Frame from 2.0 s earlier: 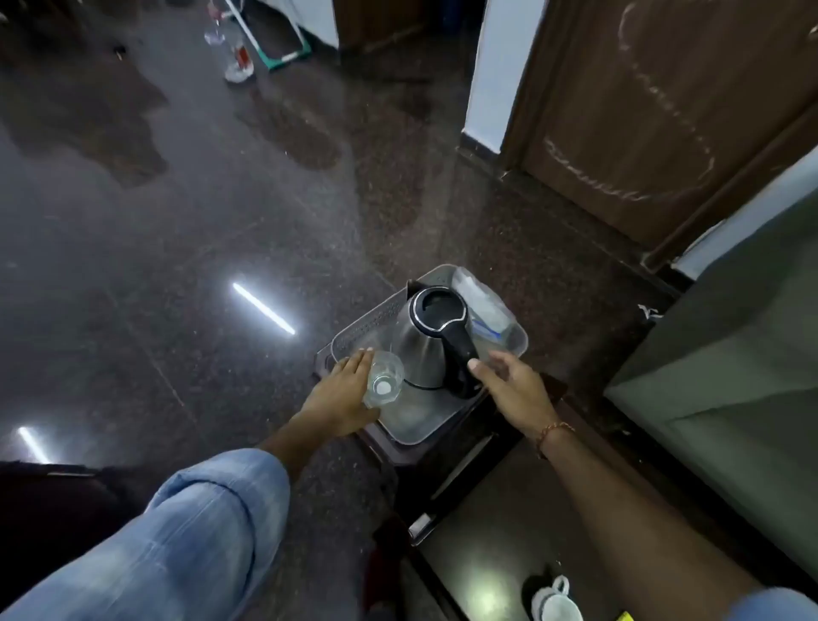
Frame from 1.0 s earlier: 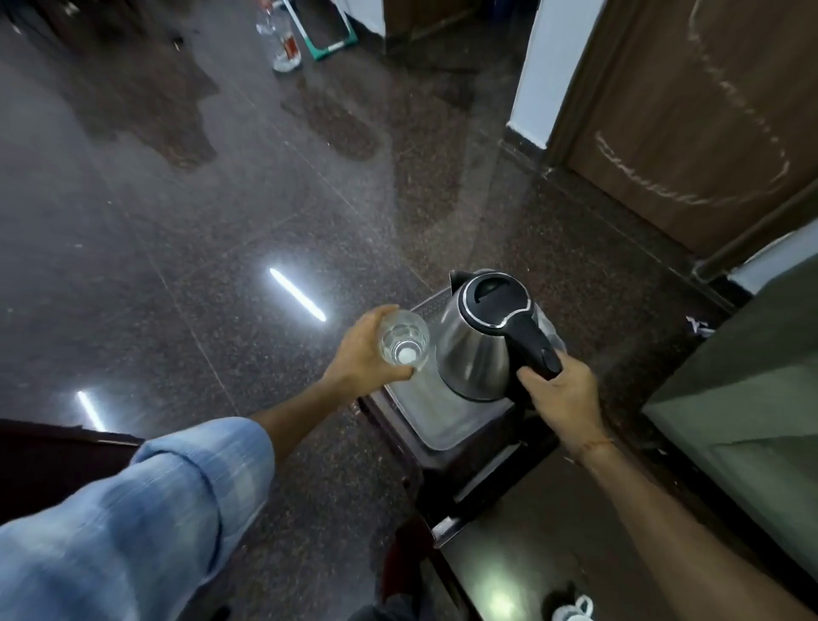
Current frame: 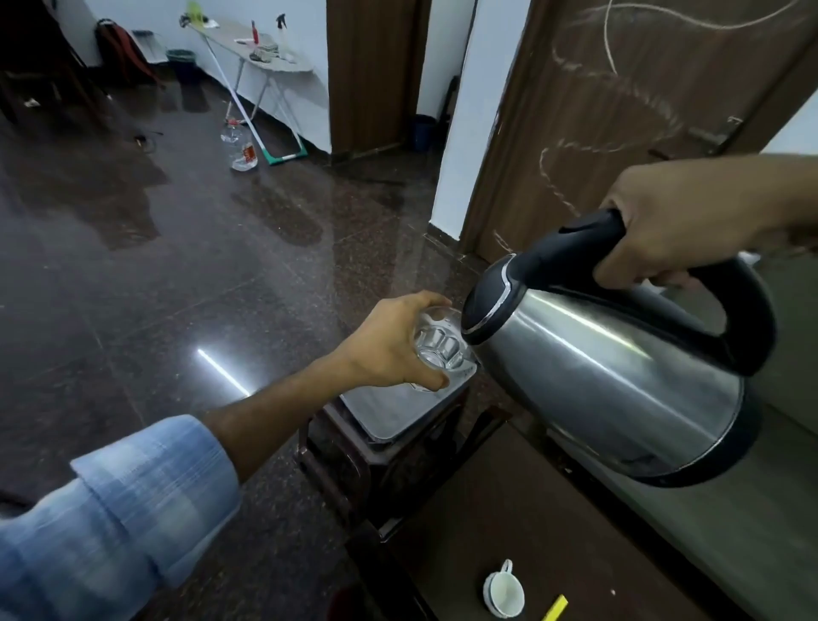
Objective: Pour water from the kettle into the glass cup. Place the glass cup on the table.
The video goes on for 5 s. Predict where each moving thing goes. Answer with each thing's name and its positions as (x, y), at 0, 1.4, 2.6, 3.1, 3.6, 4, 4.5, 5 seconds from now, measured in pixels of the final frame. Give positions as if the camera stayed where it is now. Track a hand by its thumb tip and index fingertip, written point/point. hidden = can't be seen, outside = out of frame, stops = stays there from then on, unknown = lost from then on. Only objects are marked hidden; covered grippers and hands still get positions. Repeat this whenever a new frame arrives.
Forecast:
steel electric kettle: hidden hidden hidden (451, 370) (392, 360) (386, 369) (375, 371) (375, 371)
clear drinking glass: hidden hidden hidden (363, 336) (338, 373) (341, 382) (412, 385) (588, 465)

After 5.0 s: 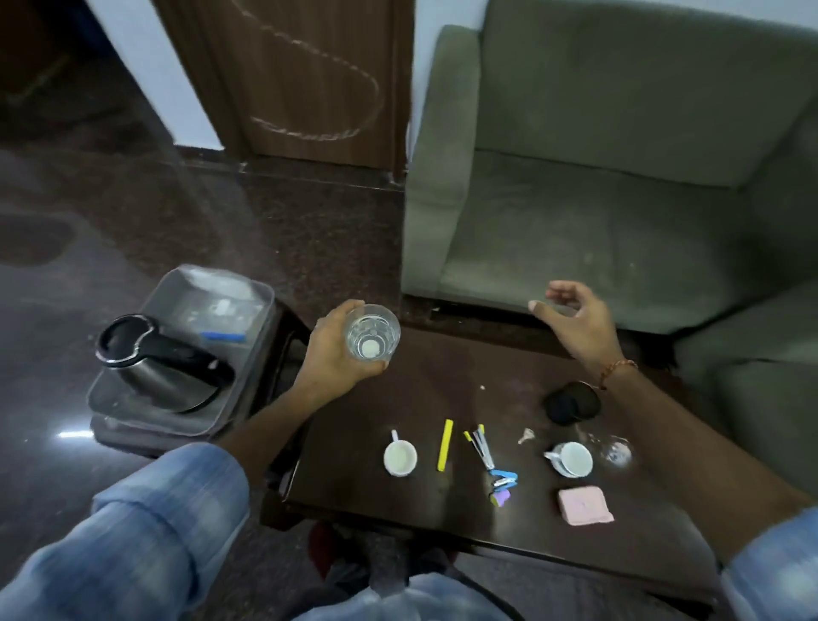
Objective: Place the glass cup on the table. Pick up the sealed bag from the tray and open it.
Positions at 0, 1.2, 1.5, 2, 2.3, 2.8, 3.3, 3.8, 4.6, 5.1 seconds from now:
clear drinking glass: (371, 334) (499, 381) (494, 384) stops
left hand: (389, 366)/(364, 307) (502, 404)/(503, 361) (499, 407)/(499, 367) (499, 410)/(498, 370) (502, 412)/(499, 362) (517, 384)/(526, 312) (495, 404)/(501, 330) (462, 384)/(441, 395) (251, 352)/(251, 368) (218, 365)/(223, 368)
right hand: (529, 305)/(546, 291) (596, 368)/(602, 355) (596, 381)/(604, 368) (591, 383)/(602, 368) (599, 386)/(611, 370) (677, 354)/(694, 334) (643, 358)/(660, 335) (614, 362)/(610, 383) (344, 283)/(354, 298) (227, 288)/(235, 277)

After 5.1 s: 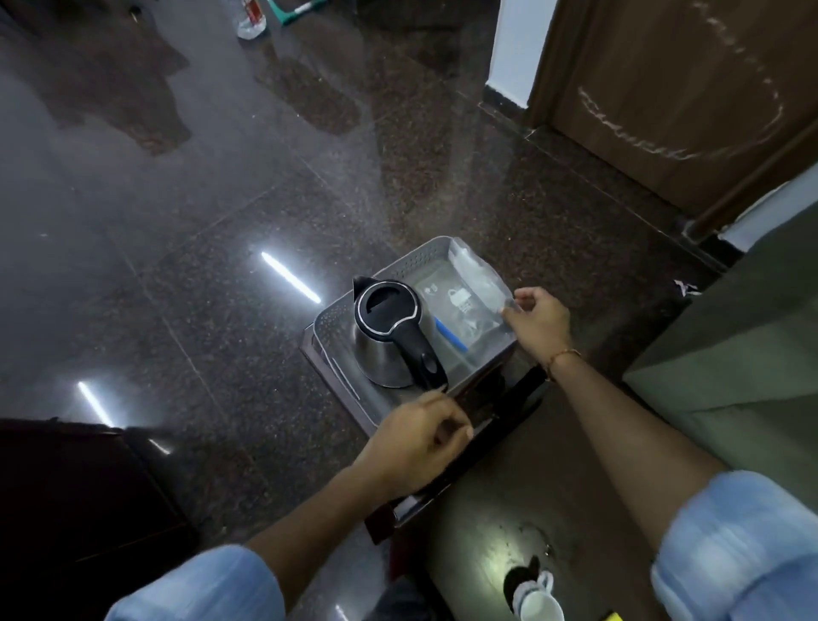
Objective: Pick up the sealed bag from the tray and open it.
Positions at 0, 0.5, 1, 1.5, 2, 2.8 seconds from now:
clear zip bag with blue seal: (467, 297) (466, 298) (565, 286) outside hidden outside
white tissue: (479, 277) (475, 273) (578, 267) outside hidden hidden
left hand: (470, 429)/(468, 430) (458, 434)/(462, 432) (500, 425)/(500, 422) outside outside outside
right hand: (502, 309)/(513, 298) (508, 293)/(507, 292) (632, 293)/(630, 305) outside outside outside

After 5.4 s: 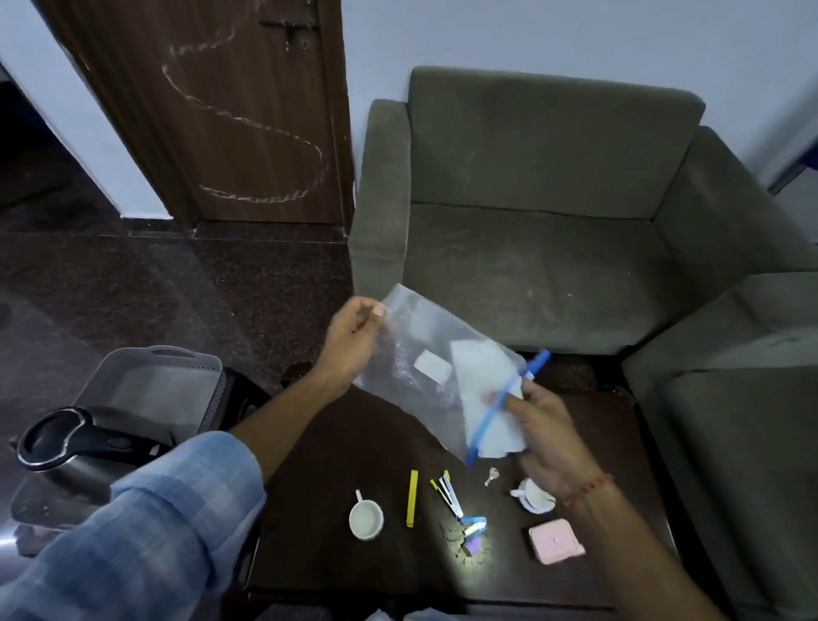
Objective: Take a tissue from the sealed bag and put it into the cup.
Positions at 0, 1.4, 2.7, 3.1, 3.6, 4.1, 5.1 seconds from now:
clear zip bag with blue seal: (441, 369) (428, 398) (465, 374) (478, 387) (477, 401) (504, 399) (643, 490)
white tissue: (488, 394) (539, 437) hidden hidden hidden (542, 437) (542, 437)
left hand: (378, 308)/(384, 313) (380, 367)/(388, 370) (367, 417)/(379, 424) (423, 372)/(423, 356) (419, 372)/(421, 330) (438, 333)/(436, 360) (551, 472)/(557, 453)
right hand: (485, 401)/(482, 389) (548, 425)/(549, 420) (507, 401)/(522, 397) (545, 392)/(544, 392) (550, 401)/(562, 370) (567, 402)/(564, 386) (644, 512)/(651, 512)

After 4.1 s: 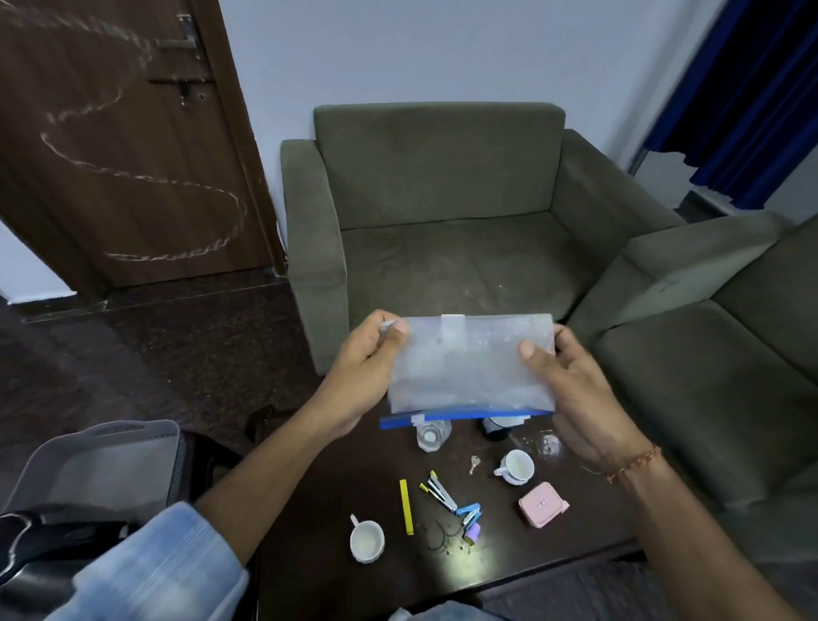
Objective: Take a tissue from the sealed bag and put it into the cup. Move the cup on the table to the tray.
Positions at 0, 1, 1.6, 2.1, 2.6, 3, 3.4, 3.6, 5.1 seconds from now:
clear zip bag with blue seal: (470, 369) (594, 437) (565, 451) stops
small white cup: (367, 540) (367, 540) (367, 540) (367, 540) (373, 538) (366, 547) (365, 536) (356, 511) (56, 457)
small white cup: (516, 466) (516, 466) (516, 466) (516, 466) (516, 466) (511, 467) (504, 461) (486, 452) (106, 441)
left hand: (404, 322)/(407, 345) (523, 431)/(524, 414) (504, 450)/(511, 434) (459, 447)/(464, 423) (394, 549)/(378, 503) (373, 559)/(371, 520) (379, 552)/(368, 510) (368, 531)/(357, 489) (52, 464)/(42, 450)
right hand: (520, 348)/(516, 339) (605, 449)/(609, 446) (588, 457)/(599, 476) (533, 440)/(541, 430) (509, 465)/(515, 429) (513, 474)/(512, 453) (507, 480)/(501, 451) (485, 472)/(485, 440) (81, 462)/(116, 422)

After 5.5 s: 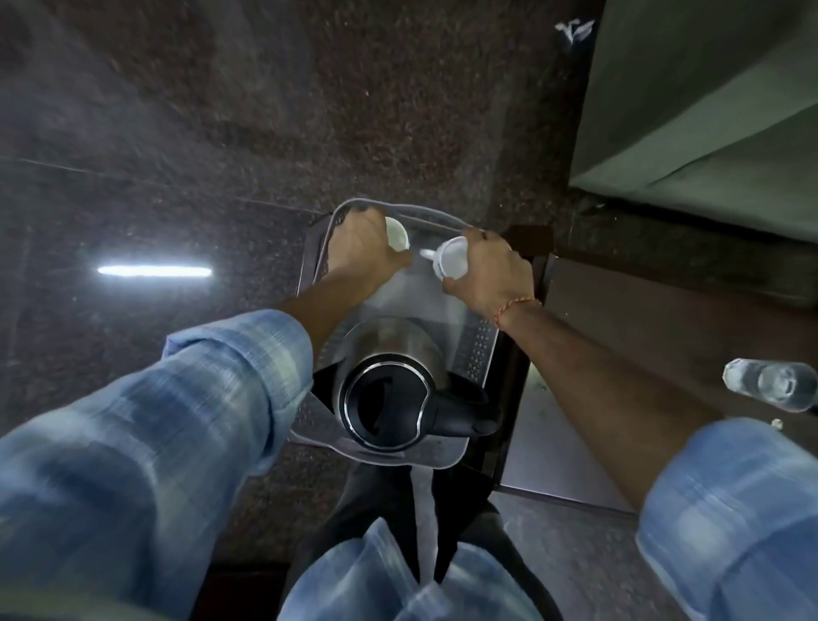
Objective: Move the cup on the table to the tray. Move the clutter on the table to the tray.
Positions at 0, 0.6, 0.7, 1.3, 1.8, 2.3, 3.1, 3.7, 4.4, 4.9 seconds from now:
small pink box: outside outside outside outside outside outside (808, 494) outside outside outside
small blue stapler: (743, 477) (743, 477) (743, 477) (743, 477) (743, 477) (743, 477) (750, 476) (813, 495) outside (542, 577)
left hand: (413, 257)/(379, 229) (445, 230)/(446, 208) (531, 247)/(541, 225) outside outside outside (768, 487)/(752, 468) outside/(813, 487) outside outside/(532, 581)
right hand: (441, 283)/(464, 240) (526, 302)/(550, 269) (584, 328)/(610, 294) outside outside outside (815, 511)/outside outside outside outside

